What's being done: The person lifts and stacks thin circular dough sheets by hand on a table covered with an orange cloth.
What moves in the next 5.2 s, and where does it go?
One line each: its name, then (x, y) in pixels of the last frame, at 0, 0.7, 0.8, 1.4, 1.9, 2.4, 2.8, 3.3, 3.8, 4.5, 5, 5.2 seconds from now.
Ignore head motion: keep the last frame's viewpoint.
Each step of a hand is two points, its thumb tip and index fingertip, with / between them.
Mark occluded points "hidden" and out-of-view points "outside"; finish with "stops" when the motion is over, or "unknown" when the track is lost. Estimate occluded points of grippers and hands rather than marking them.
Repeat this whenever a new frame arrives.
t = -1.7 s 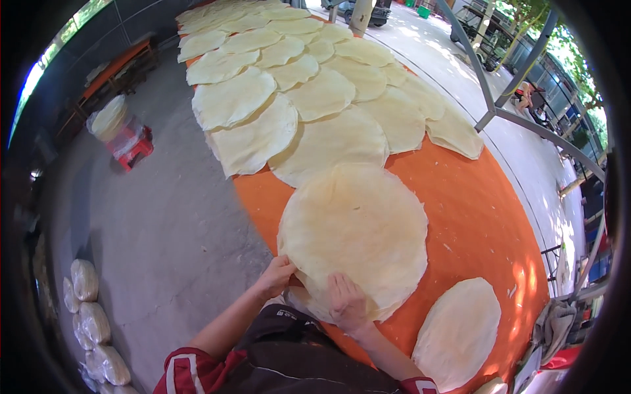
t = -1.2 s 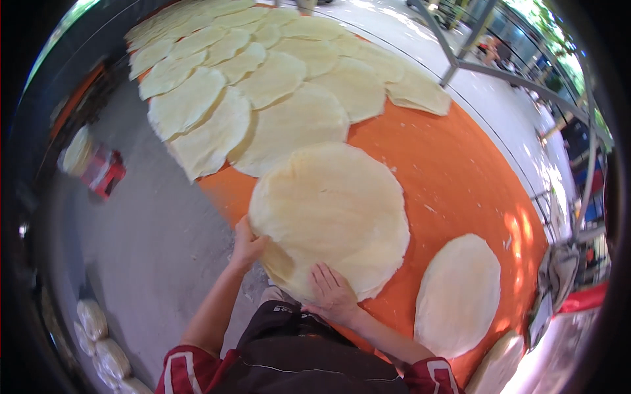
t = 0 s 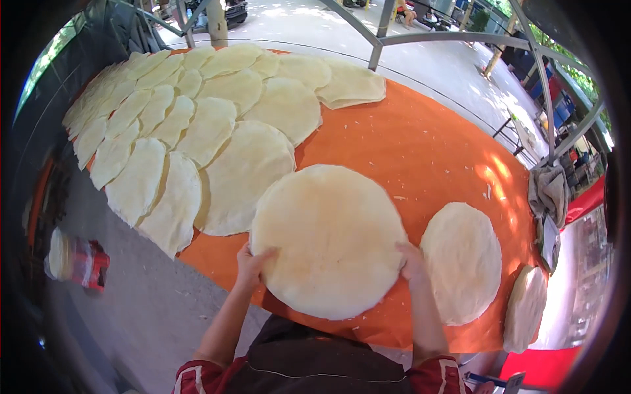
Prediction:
stack of round dough sheets: (328, 241) (326, 234) (322, 228) (326, 229) (332, 226) (469, 260) (451, 260) stops
thin round dough sheets: (244, 175) (244, 175) (244, 175) (244, 175) (244, 175) (244, 175) (244, 175) (244, 175) (237, 174) (278, 206) (277, 205) (288, 213)
left hand: (274, 250)/(264, 239) (251, 232)/(244, 230) (249, 229)/(231, 221) (250, 232)/(251, 224) (253, 226)/(245, 209) (426, 262)/(422, 240) (407, 260)/(398, 239) (343, 248)/(335, 238) (233, 254)/(238, 248) (248, 240)/(250, 217) (249, 232)/(257, 225) (247, 236)/(249, 238)
right hand: (399, 245)/(394, 238) (371, 259)/(389, 243) (359, 253)/(384, 240) (375, 243)/(396, 239) (374, 243)/(390, 226) (493, 286)/(502, 271) (479, 284)/(488, 273) (499, 262)/(505, 251) (265, 212)/(260, 208) (256, 263)/(263, 221) (252, 246)/(256, 222) (293, 227)/(291, 223)

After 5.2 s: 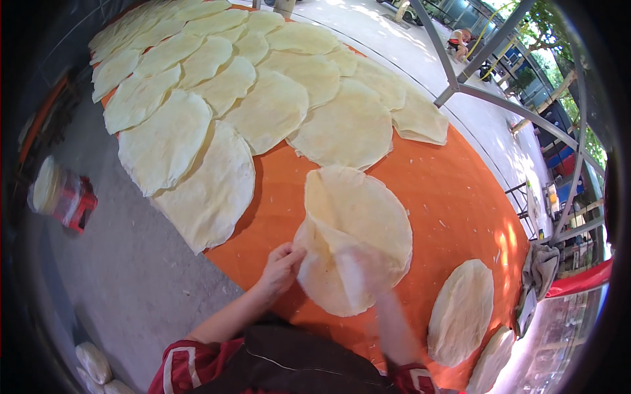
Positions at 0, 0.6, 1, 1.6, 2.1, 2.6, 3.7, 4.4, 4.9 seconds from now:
thin round dough sheets: (355, 239) (339, 237) (337, 234) (363, 224) (375, 235) (363, 234) (363, 234) (363, 234) hidden
thin round dough sheets: (345, 125) (345, 125) (345, 125) (345, 125) (345, 125) (345, 125) (374, 210) (378, 218) (336, 241)
left hand: (302, 250)/(303, 252) (269, 262)/(268, 263) (260, 256)/(272, 256) (288, 214)/(289, 193) (287, 202)/(278, 199) (312, 257)/(315, 229) (335, 214)/(337, 210) (339, 239)/(344, 243) (278, 275)/(282, 273)
right hand: (352, 252)/(348, 247) (475, 169)/(474, 160) (313, 299)/(312, 278) (390, 278)/(394, 272) (381, 289)/(386, 290) (367, 175)/(371, 179) (332, 230)/(345, 217) (350, 234)/(355, 221) (480, 182)/(482, 191)

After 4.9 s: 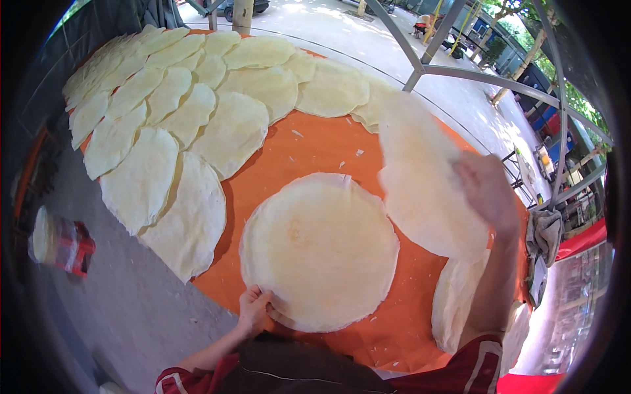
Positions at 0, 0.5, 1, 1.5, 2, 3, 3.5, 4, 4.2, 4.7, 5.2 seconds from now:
thin round dough sheets: (320, 251) (321, 247) (320, 254) (352, 220) (343, 254) (337, 251) (342, 246) (376, 241) (474, 268) (459, 299) (473, 293)
left hand: (269, 292)/(272, 290) (265, 291)/(267, 289) (265, 279)/(263, 267) (264, 235)/(239, 209) (283, 234)/(270, 225) (280, 236)/(277, 234) (281, 230)/(273, 221) (318, 229)/(318, 206) (432, 259)/(432, 233) (437, 295)/(443, 271) (388, 265)/(379, 251)
right hand: (458, 169)/(461, 177) (311, 313)/(313, 305) (319, 321)/(317, 305) (432, 252)/(433, 233) (399, 269)/(405, 265) (399, 275)/(403, 268) (393, 271)/(397, 262) (419, 259)/(433, 242) (503, 301)/(507, 291) (475, 326)/(485, 324) (489, 292)/(492, 283)

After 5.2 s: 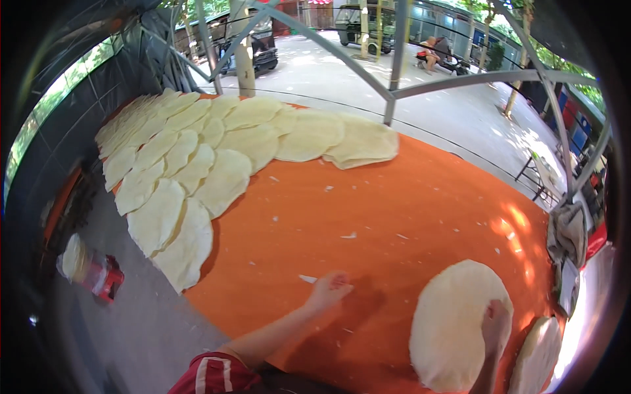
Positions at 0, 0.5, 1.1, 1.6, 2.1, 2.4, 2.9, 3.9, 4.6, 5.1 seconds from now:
thin round dough sheets: (365, 142) (365, 142) (307, 222) (305, 243) (295, 240) (276, 245) (248, 228) (248, 228) hidden hidden
thin round dough sheets: (309, 136) (309, 136) (309, 136) (309, 136) (309, 136) (309, 136) (308, 132) (328, 231) (295, 227) (280, 249)
left hand: (352, 288)/(346, 277) (274, 274)/(270, 245) (283, 253)/(291, 246) (272, 260)/(281, 258) (259, 257)/(269, 255) (241, 262)/(245, 255) (228, 268)/(214, 247) (290, 252)/(295, 251) (242, 275)/(246, 269) (242, 270)/(246, 264)
right hand: (486, 308)/(489, 298) (362, 184)/(360, 173) (290, 273)/(296, 261) (371, 200)/(374, 203) (281, 296)/(282, 286) (300, 243)/(303, 240) (317, 158)/(316, 156) (303, 260)/(309, 248) (282, 252)/(278, 242) (264, 299)/(263, 278)

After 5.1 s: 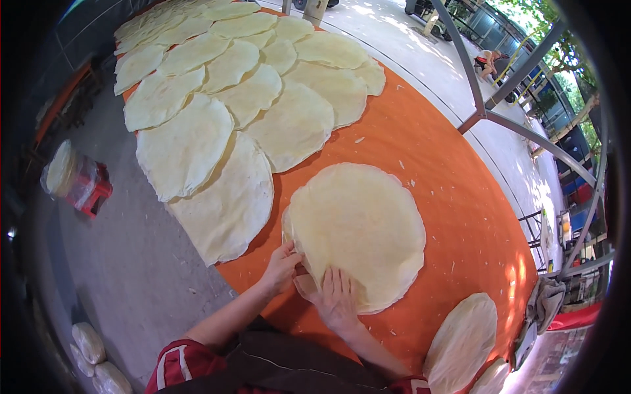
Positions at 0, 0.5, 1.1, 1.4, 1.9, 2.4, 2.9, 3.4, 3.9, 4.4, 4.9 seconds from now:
thin round dough sheets: (230, 202) (230, 202) (230, 202) (230, 202) (183, 214) (168, 110) (220, 146) (216, 144) (216, 141) (217, 151) (169, 135)
left hand: (306, 252)/(310, 243) (303, 240)/(290, 236) (239, 243)/(221, 232) (188, 229)/(196, 239) (157, 232)/(169, 227) (118, 109)/(136, 97) (184, 158)/(190, 152) (187, 173)/(192, 162) (184, 172)/(198, 159) (184, 169)/(183, 172) (153, 147)/(157, 151)
right hand: (324, 289)/(331, 267) (314, 308)/(327, 283) (390, 283)/(404, 265) (254, 245)/(258, 228) (221, 266)/(209, 251) (176, 137)/(170, 100) (184, 179)/(198, 151) (194, 183)/(205, 172) (188, 177)/(200, 163) (232, 164)/(239, 162) (270, 27)/(273, 28)

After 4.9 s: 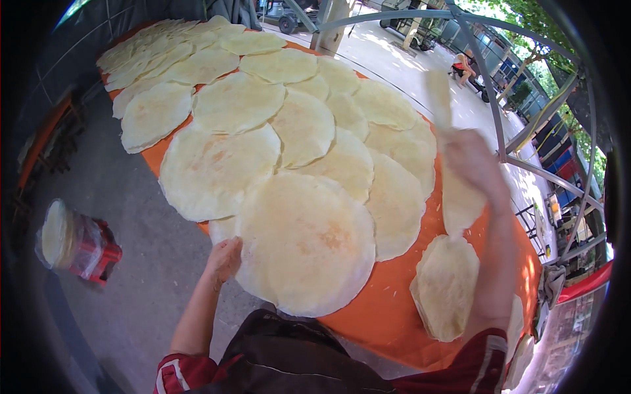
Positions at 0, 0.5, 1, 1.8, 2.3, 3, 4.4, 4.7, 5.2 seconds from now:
thin round dough sheets: (305, 243) (299, 237) (293, 198) (285, 237) (285, 239) (284, 224) (314, 239) (285, 258) (297, 252)
thin round dough sheets: (223, 230) (223, 230) (273, 254) (235, 263) (233, 259) (262, 286) hidden hidden hidden
left hand: (236, 239)/(242, 243) (229, 257)/(258, 255) (233, 275)/(234, 262) (236, 272)/(237, 258) (243, 274)/(243, 257) (238, 272)/(242, 256) (261, 288)/(263, 280) (256, 294)/(259, 282) (265, 314)/(268, 284)
right hand: (452, 149)/(447, 147) (286, 288)/(280, 270) (322, 232)/(310, 213) (261, 295)/(263, 263) (256, 281)/(258, 262) (263, 256)/(254, 237) (379, 189)/(381, 175) (446, 114)/(442, 108) (284, 295)/(279, 273)

